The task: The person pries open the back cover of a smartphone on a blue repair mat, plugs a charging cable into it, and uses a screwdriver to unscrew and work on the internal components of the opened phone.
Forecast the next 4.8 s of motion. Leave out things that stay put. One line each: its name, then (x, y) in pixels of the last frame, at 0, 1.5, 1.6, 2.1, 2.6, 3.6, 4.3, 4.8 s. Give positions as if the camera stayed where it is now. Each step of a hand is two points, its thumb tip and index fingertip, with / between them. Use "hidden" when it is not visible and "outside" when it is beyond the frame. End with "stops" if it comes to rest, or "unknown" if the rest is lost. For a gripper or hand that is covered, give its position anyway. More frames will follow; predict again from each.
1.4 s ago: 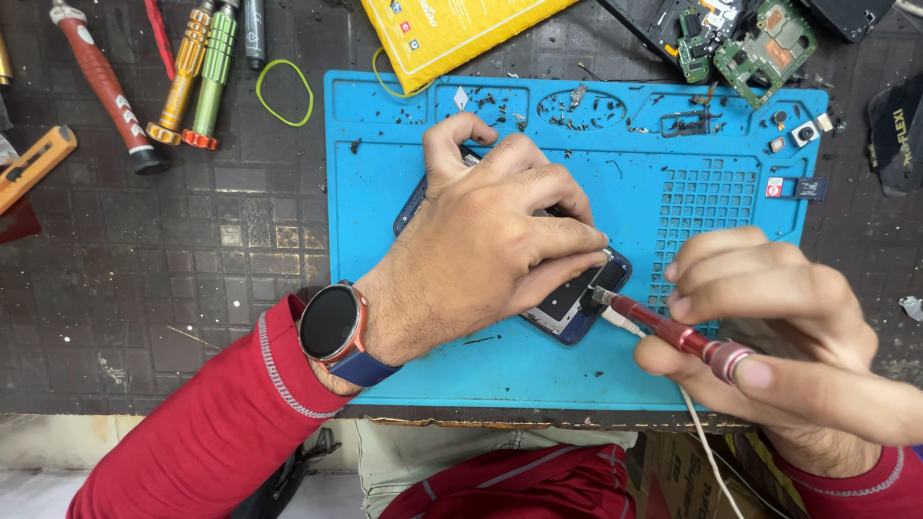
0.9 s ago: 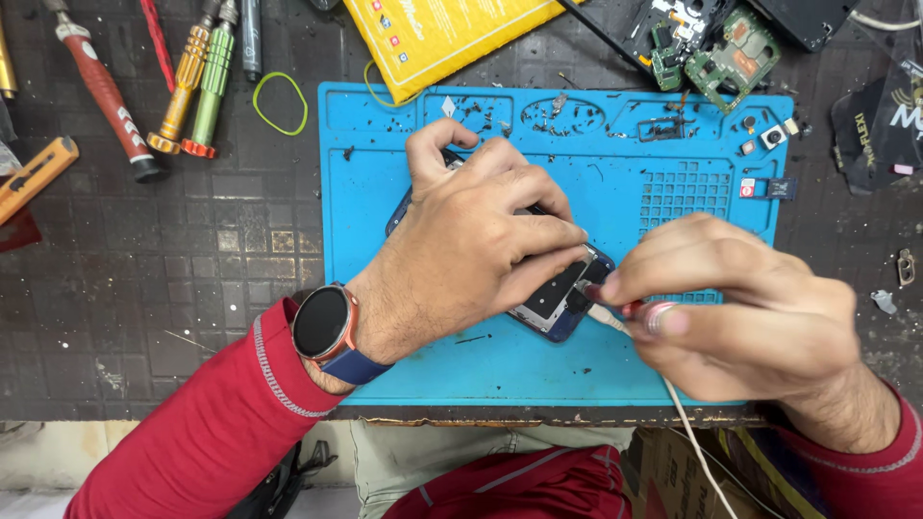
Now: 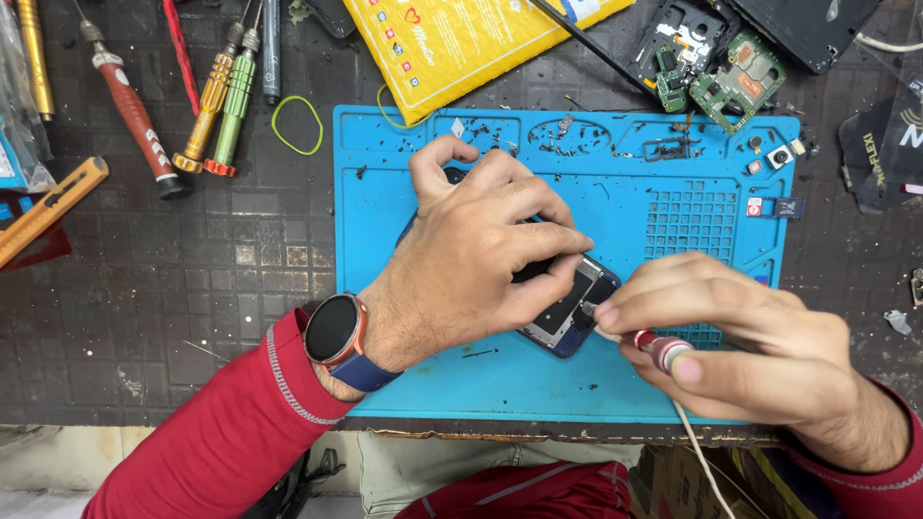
red metal precision screwdriver: (645, 340) (742, 236) (740, 215) (712, 224) (711, 235) (648, 287) (640, 256) (643, 260)
left hand: (571, 269)/(574, 258) (575, 268)/(567, 260) (572, 270)/(568, 262) (575, 269)/(572, 263) (572, 271)/(571, 262) (551, 273)/(572, 256) stops
right hand: (616, 362)/(660, 353) (675, 248)/(706, 225) (678, 238)/(711, 213) (651, 247)/(686, 206) (642, 254)/(682, 215) (607, 309)/(714, 258) (620, 293)/(678, 202) (623, 296)/(686, 210)

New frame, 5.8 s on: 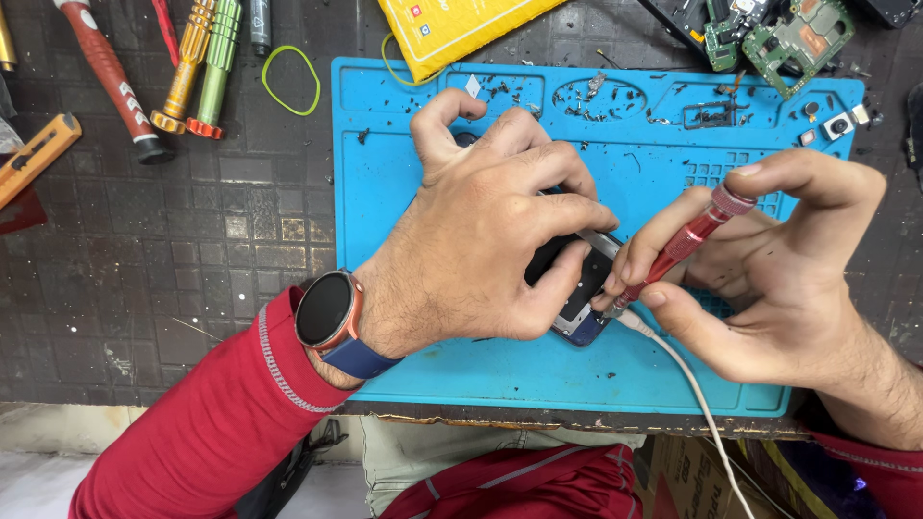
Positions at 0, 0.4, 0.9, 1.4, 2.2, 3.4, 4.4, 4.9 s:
red metal precision screwdriver: (681, 245) (680, 243) (678, 251) (679, 256) (666, 360) (656, 363) (638, 367) (790, 211)
left hand: (571, 253)/(597, 236) (571, 253)/(596, 233) (571, 256)/(595, 235) (571, 256)/(592, 237) (570, 253)/(595, 234) (569, 254)/(591, 234) (567, 252)/(587, 234) (585, 285)/(594, 263)
right hand: (650, 285)/(736, 194) (646, 278)/(730, 188) (646, 290)/(732, 207) (654, 294)/(740, 219) (650, 396)/(713, 395) (641, 393)/(686, 394) (667, 394)/(624, 344) (733, 224)/(875, 160)

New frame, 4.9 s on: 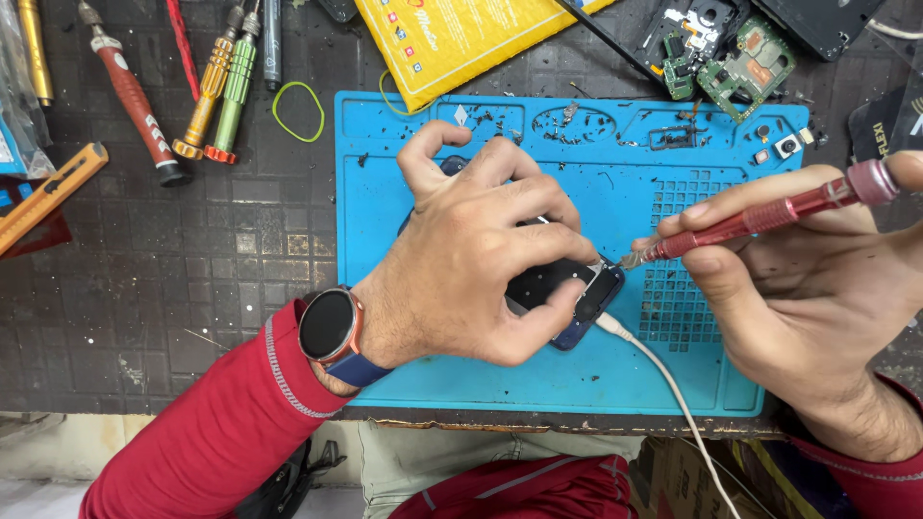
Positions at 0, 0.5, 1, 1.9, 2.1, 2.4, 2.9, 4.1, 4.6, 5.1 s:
red metal precision screwdriver: (750, 222) (725, 225) (745, 255) (719, 305) (657, 354) (645, 347) (627, 358) (607, 394) (611, 389) (607, 395)
left hand: (568, 292)/(575, 272) (595, 287)/(578, 273) (579, 270)/(575, 264) (548, 272)/(575, 255) (541, 266)/(570, 255) (538, 263)/(566, 256) (540, 262)/(568, 255) (543, 269)/(567, 256) stops
right hand: (702, 235)/(817, 175) (673, 240)/(757, 172) (675, 251)/(712, 230) (642, 302)/(697, 262) (616, 360)/(651, 340) (614, 358)/(692, 333) (590, 380)/(634, 352) (629, 435)/(647, 438) (610, 409)/(656, 431) (616, 428)/(610, 397)

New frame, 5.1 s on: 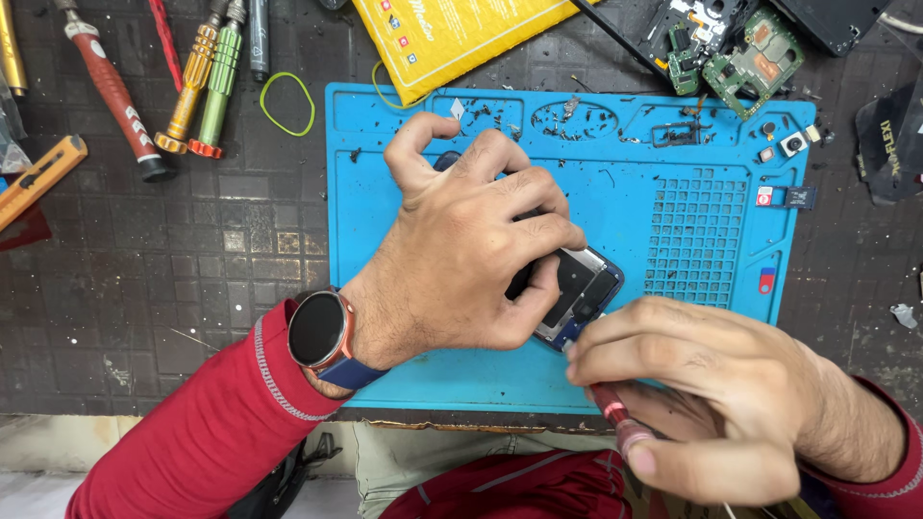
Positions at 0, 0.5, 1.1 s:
left hand: (544, 267)/(562, 254) (546, 269)/(562, 253) (547, 317)/(559, 259)
right hand: (613, 432)/(609, 404) (596, 427)/(630, 451) (614, 433)/(637, 455)

